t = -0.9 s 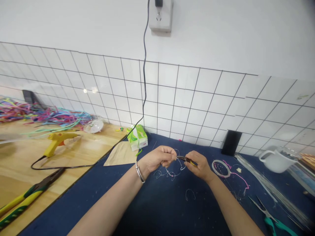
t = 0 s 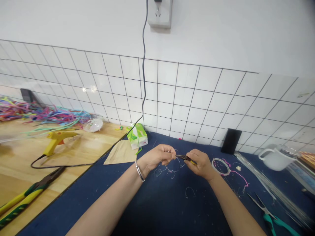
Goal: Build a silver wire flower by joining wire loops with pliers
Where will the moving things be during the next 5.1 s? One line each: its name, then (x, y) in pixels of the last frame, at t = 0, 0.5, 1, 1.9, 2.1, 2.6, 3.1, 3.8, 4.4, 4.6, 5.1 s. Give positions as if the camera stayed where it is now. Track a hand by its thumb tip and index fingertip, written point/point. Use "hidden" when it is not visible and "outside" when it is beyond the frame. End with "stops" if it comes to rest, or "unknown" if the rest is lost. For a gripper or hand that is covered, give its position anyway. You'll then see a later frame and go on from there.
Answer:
silver wire flower frame: (173, 164) (174, 162) (176, 159) (179, 162) (181, 160) (181, 162) (179, 166) (180, 169) (179, 170) (178, 169) (176, 169)
small yellow-handled pliers: (188, 159) (188, 158) (190, 154) (186, 170) stops
left hand: (175, 158)/(174, 159) (176, 156)/(175, 158) (176, 156)/(176, 157) (179, 159)/(179, 161) (179, 157)/(180, 159) (182, 160)/(182, 161) (180, 158)/(181, 161) (184, 162)/(182, 165) (183, 160)/(181, 163) (182, 159)/(180, 161) (181, 158)/(179, 161)
right hand: (187, 161)/(186, 158) (186, 161)/(186, 157) (189, 157)/(188, 154) (187, 156)/(185, 163) (189, 154)/(187, 161) (188, 155)/(187, 162) (187, 156)/(187, 163) (188, 157)/(189, 164) (188, 158)/(189, 162) stops

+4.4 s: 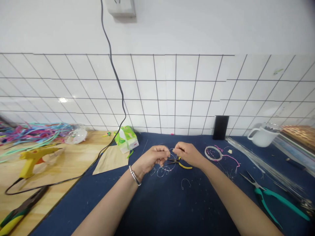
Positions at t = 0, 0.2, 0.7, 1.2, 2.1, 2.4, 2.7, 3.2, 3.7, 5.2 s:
silver wire flower frame: (168, 164) (167, 163) (165, 163) (164, 162) (166, 155) (166, 153) (167, 152) (167, 158) (167, 162) (166, 161)
left hand: (170, 154)/(170, 156) (169, 152)/(168, 155) (169, 152)/(167, 155) (169, 152)/(169, 152) (166, 145)/(167, 146) (166, 145)/(167, 146) (166, 144)/(167, 145) (169, 147)/(170, 150) stops
right hand: (175, 150)/(178, 154) (173, 151)/(175, 155) (174, 152)/(174, 153) stops

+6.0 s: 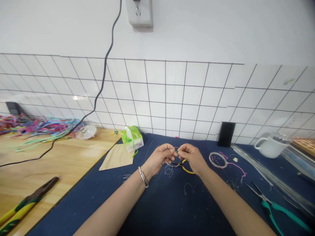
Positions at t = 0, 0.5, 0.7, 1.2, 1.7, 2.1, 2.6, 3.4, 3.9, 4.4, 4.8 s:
left hand: (174, 150)/(174, 151) (174, 150)/(173, 148) (171, 149)/(171, 138) (174, 152)/(179, 150) (177, 156)/(180, 152) (176, 153)/(180, 153) (175, 152)/(178, 153) (174, 151)/(177, 151) (175, 151)/(176, 149) (173, 151)/(176, 151) (173, 152)/(177, 153)

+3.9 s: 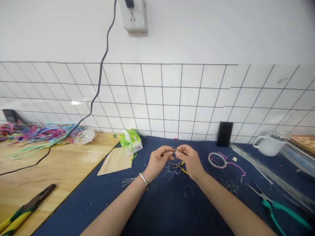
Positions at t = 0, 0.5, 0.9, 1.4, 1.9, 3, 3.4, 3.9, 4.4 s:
silver wire flower frame: (174, 162) (172, 162) (172, 161) (172, 163) (172, 163) (171, 164) (168, 164) (170, 164) (170, 164)
left hand: (172, 152)/(174, 151) (171, 152)/(174, 153) (171, 154)/(175, 155) (171, 155)/(174, 155) (173, 157)/(174, 158) (173, 157)/(170, 152) (173, 158)/(172, 153) (173, 159)/(174, 155) (175, 160)/(174, 155)
right hand: (177, 153)/(179, 150) (177, 154)/(178, 151) (177, 154)/(179, 152) (177, 154)/(177, 153) (177, 154)/(174, 154) (178, 154)/(177, 157) stops

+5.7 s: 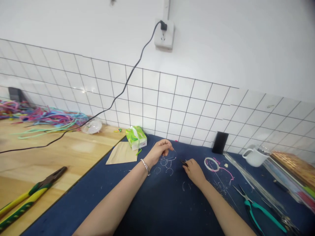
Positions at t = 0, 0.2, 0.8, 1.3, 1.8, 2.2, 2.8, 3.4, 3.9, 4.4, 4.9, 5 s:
silver wire flower frame: (168, 158) (170, 159) (176, 162) (174, 163) (172, 162) (175, 159) (174, 156) (177, 156) (177, 156) (178, 155) stops
small yellow-handled pliers: (186, 165) (188, 160) (186, 158) (184, 161) (185, 161) (186, 155) (180, 149) (182, 150) (181, 150) (183, 150) stops
left hand: (171, 145)/(172, 146) (173, 146)/(173, 148) (178, 151)/(178, 153) (178, 149)/(179, 152) (175, 147)/(176, 152) (175, 147)/(176, 152) (171, 145)/(173, 148) (174, 147)/(175, 149) (173, 147)/(174, 149) (174, 147)/(175, 150) (178, 150)/(179, 152) (178, 151)/(179, 152)
right hand: (185, 165)/(186, 165) (188, 162)/(188, 161) (187, 162)/(188, 160) (186, 164)/(186, 162) (185, 164)/(185, 162) (188, 159)/(189, 156) (182, 153)/(183, 149) (184, 154)/(184, 148) stops

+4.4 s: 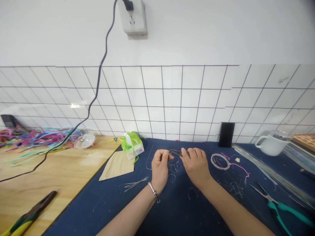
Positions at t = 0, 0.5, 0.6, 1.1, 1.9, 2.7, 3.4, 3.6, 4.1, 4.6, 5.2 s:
silver wire flower frame: (174, 161) (176, 159) (176, 159) (178, 159) (175, 159) (164, 174) (165, 175) (167, 168) (175, 168) (179, 163) (172, 165)
small yellow-handled pliers: (179, 153) (181, 153) (181, 153) (182, 153) (182, 152) (182, 166) (179, 165) (186, 157) (186, 157) (192, 153) (184, 159)
left hand: (168, 152)/(170, 155) (172, 155)/(174, 157) (172, 156)/(175, 157) (172, 157)/(175, 158) (168, 151)/(169, 154) (170, 154)/(170, 159) (171, 154)/(171, 160) (167, 148)/(168, 153) (173, 153)/(173, 157) (176, 157)/(176, 155) (171, 155)/(170, 154)

